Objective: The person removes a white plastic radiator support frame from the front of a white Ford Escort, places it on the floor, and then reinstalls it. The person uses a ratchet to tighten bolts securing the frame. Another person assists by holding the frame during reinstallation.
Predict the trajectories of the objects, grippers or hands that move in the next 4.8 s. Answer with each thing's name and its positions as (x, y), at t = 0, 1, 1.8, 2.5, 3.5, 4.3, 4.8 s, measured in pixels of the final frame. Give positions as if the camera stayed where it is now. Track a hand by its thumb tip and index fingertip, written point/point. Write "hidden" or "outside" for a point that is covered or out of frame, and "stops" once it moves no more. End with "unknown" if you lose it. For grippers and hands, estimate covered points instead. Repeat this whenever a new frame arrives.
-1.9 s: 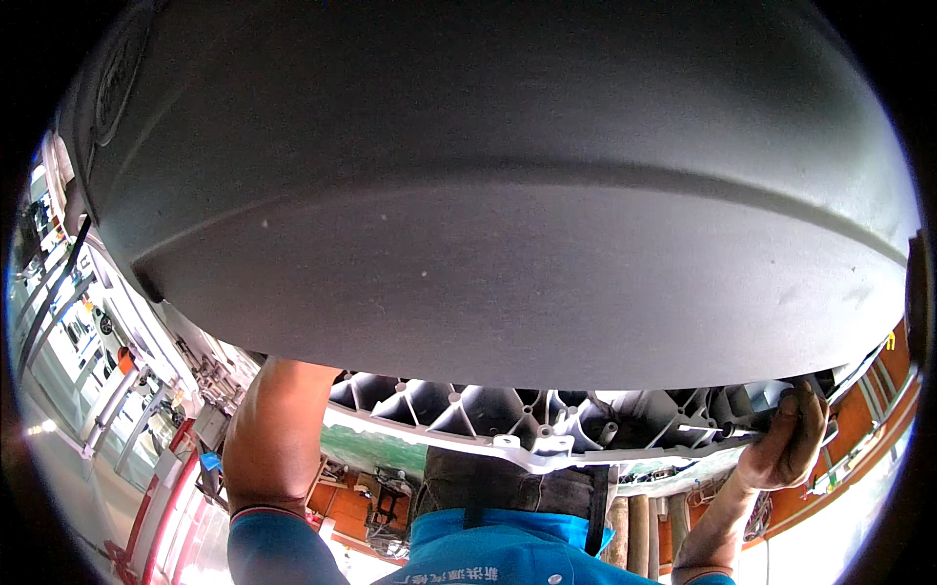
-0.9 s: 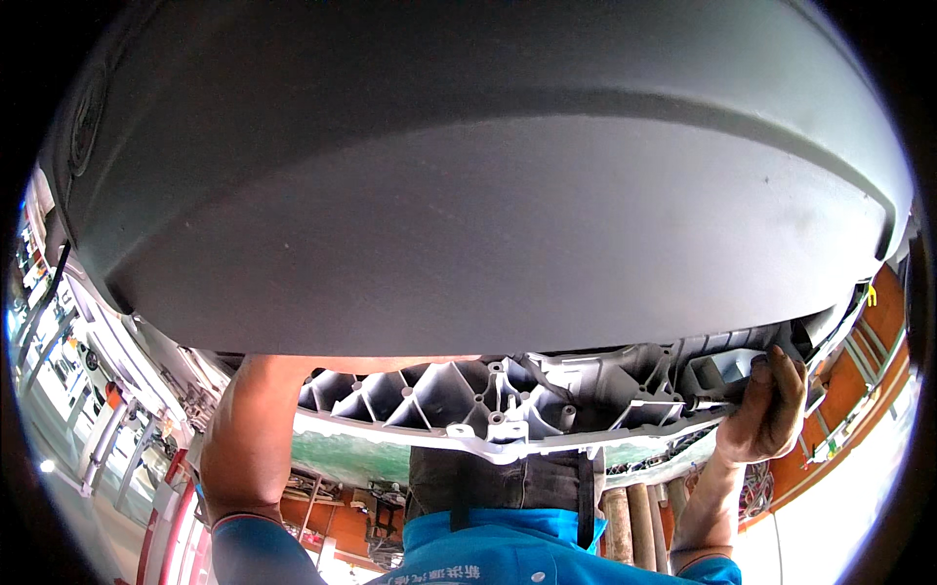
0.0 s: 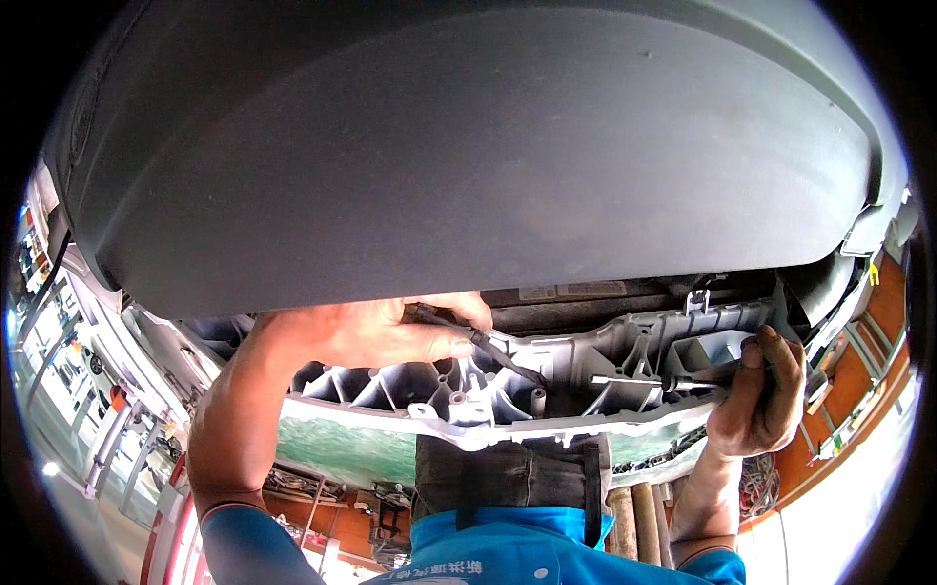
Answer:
left hand: (466, 349)/(483, 318) (531, 406)/(511, 385) (531, 405)/(519, 388) (505, 402)/(480, 384) (637, 346)/(649, 296) (629, 462)/(630, 462) (615, 525)/(615, 521)
right hand: (759, 351)/(766, 332) (757, 349)/(764, 327) (745, 353)/(761, 334) (727, 363)/(755, 342) (486, 480)/(483, 473) (505, 508)/(504, 504) (503, 505)/(502, 501)

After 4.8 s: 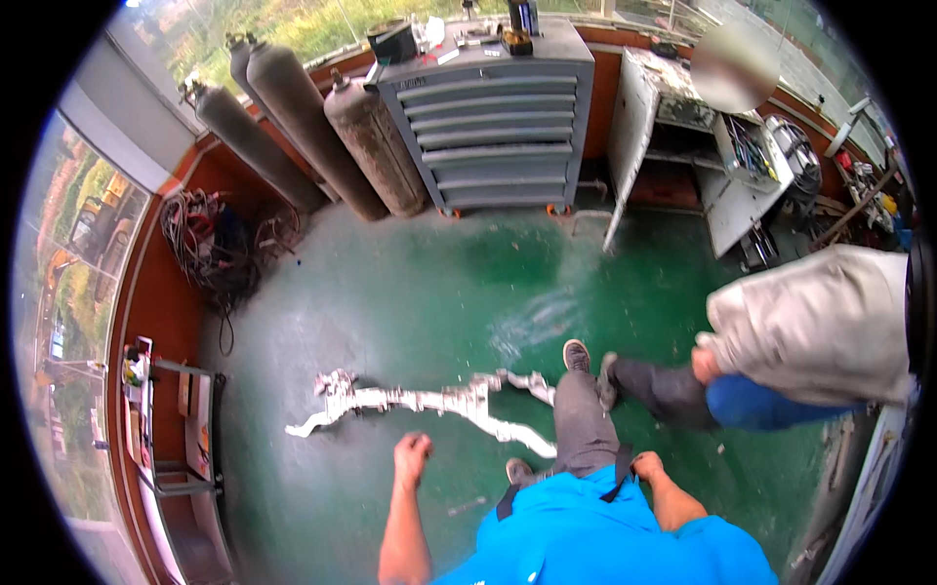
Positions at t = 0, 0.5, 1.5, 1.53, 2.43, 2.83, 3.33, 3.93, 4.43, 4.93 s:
ratchet wrench with dark green handle: hidden (477, 46) (477, 46) (477, 46) (477, 46) (477, 46) (466, 58) (460, 49) (562, 127) (609, 159)
gray tool drawer with socket set: (489, 85) (489, 85) (491, 132) (486, 135) (489, 166) (490, 150) stops
left hand: (425, 442)/(428, 443) (448, 396)/(452, 403) (422, 135)/(425, 132) (428, 131)/(431, 127) (518, 132)/(515, 129) (507, 88)/(503, 84) (413, 110)/(416, 107) (449, 51)/(455, 58) (495, 63)/(497, 70) (570, 145)/(579, 151)
right hand: (631, 464)/(630, 463) (539, 169)/(541, 171) (520, 152)/(518, 159) (520, 155)/(517, 162) (548, 170)/(547, 184) (521, 82)/(525, 85) (460, 61)/(466, 55) (452, 47)/(457, 49) (554, 124)/(556, 130) (607, 154)/(602, 165)

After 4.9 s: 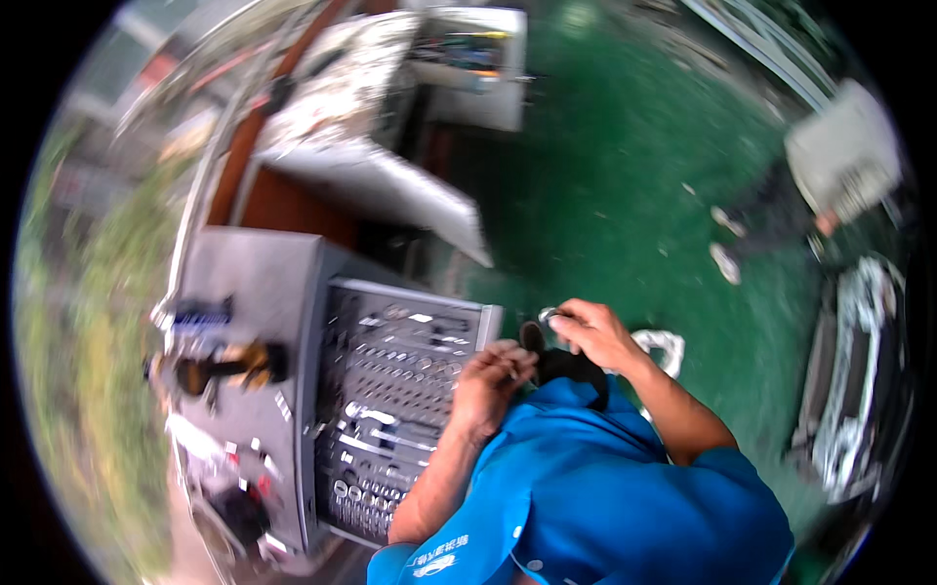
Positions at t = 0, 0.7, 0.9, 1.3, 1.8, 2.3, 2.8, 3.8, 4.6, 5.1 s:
ratchet wrench with dark green handle: (558, 319) (760, 272) (783, 263) (811, 256) (836, 303) (859, 355) (863, 388) (871, 402) (861, 397) (860, 397)
small silver bit socket: hidden (757, 241) (784, 238) (811, 243) (840, 305) (855, 349) (862, 381) hidden hidden hidden
left hand: (511, 361)/(518, 347) (748, 228)/(754, 222) (778, 228)/(784, 225) (808, 242)/(810, 249) (836, 290)/(840, 295) (860, 339)/(862, 343) (861, 378)/(860, 379) (872, 394)/(870, 393) (858, 392)/(856, 394) (859, 392)/(856, 390)
right hand: (554, 322)/(556, 328) (764, 258)/(750, 264) (788, 252)/(773, 251) (820, 252)/(809, 247) (843, 305)/(836, 294) (864, 354)/(860, 347) (864, 384)/(860, 386) (872, 404)/(872, 401) (862, 403)/(861, 400) (862, 402)/(860, 399)

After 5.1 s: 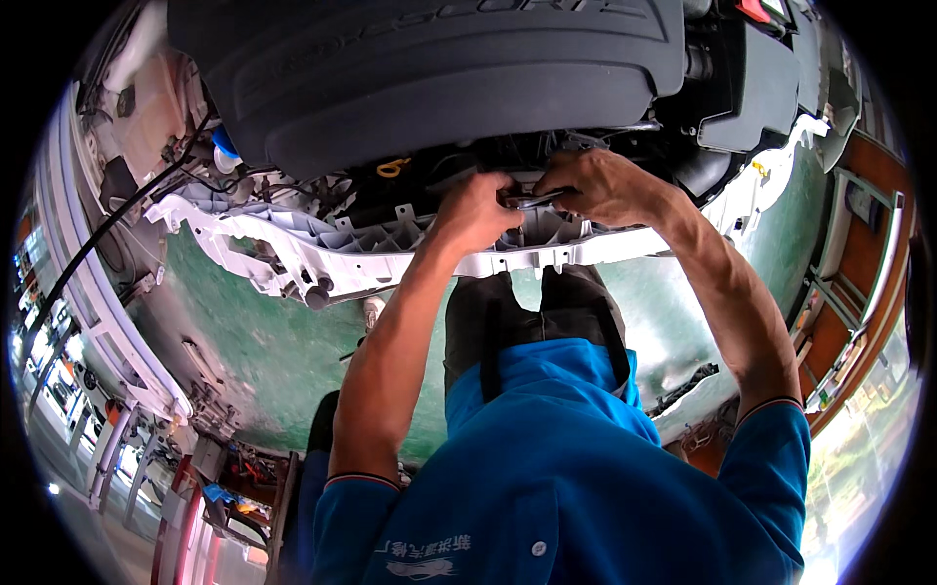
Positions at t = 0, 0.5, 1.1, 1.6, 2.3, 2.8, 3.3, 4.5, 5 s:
ratchet wrench with dark green handle: (536, 197) (521, 204) (551, 200) (546, 201) (497, 224) (514, 224) (484, 235) (531, 213) (562, 198)
left hand: (516, 216)/(509, 197) (516, 221)/(519, 205) (519, 217)/(521, 196) (525, 219)/(534, 197) (520, 213)/(519, 182) (518, 217)/(531, 200) (509, 214)/(519, 188) (520, 225)/(524, 199) (518, 216)/(522, 188)
right hand: (559, 204)/(544, 194) (556, 233)/(544, 214) (577, 218)/(577, 197) (553, 220)/(555, 196) (483, 247)/(488, 214) (491, 239)/(496, 216) (479, 263)/(489, 240) (531, 232)/(539, 213) (612, 199)/(603, 192)

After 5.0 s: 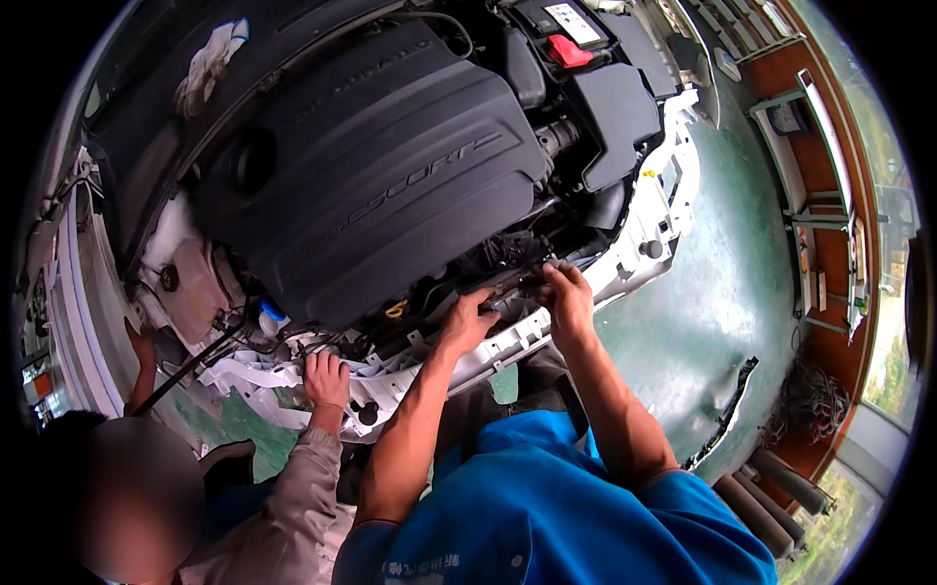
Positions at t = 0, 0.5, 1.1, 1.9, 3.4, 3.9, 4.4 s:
ratchet wrench with dark green handle: (518, 285) (498, 292) (496, 296) (508, 286) (495, 292) (505, 288) (504, 288)
right hand: (546, 266)/(541, 265) (491, 294)/(497, 285) (490, 301)/(492, 286) (522, 272)/(522, 266) (500, 276)/(491, 268) (520, 260)/(510, 256) (518, 266)/(510, 261)

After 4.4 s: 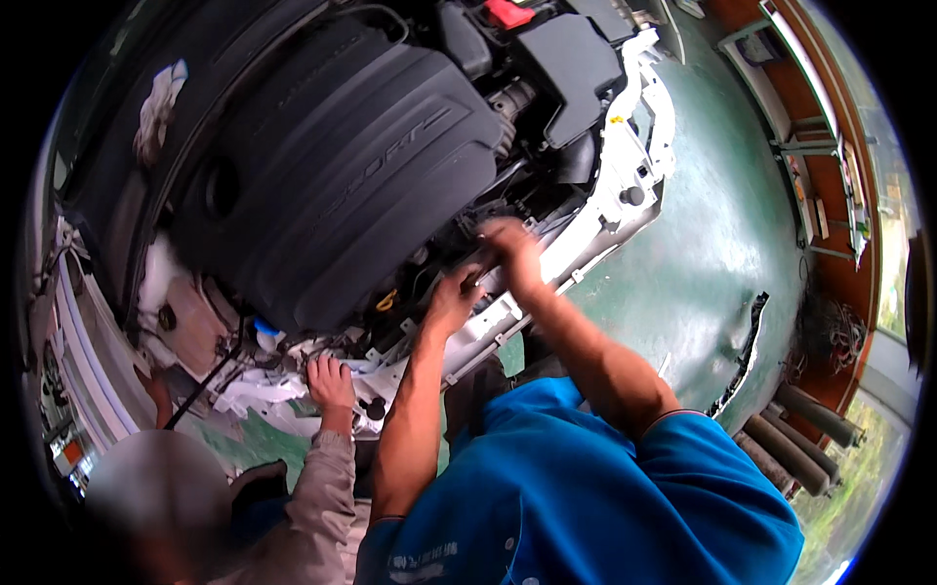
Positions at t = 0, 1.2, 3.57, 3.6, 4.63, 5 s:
ratchet wrench with dark green handle: (485, 262) (431, 304) (483, 267) (471, 285) (442, 310) (494, 260)
left hand: (480, 288)/(475, 270) (460, 293)/(451, 271) (482, 287)/(477, 274) (482, 289)/(477, 275) (485, 298)/(482, 277) (489, 289)/(483, 271)
right hand: (492, 238)/(484, 234) (407, 331)/(411, 320) (466, 263)/(461, 259) (448, 289)/(445, 282) (434, 310)/(427, 300) (508, 216)/(497, 223)

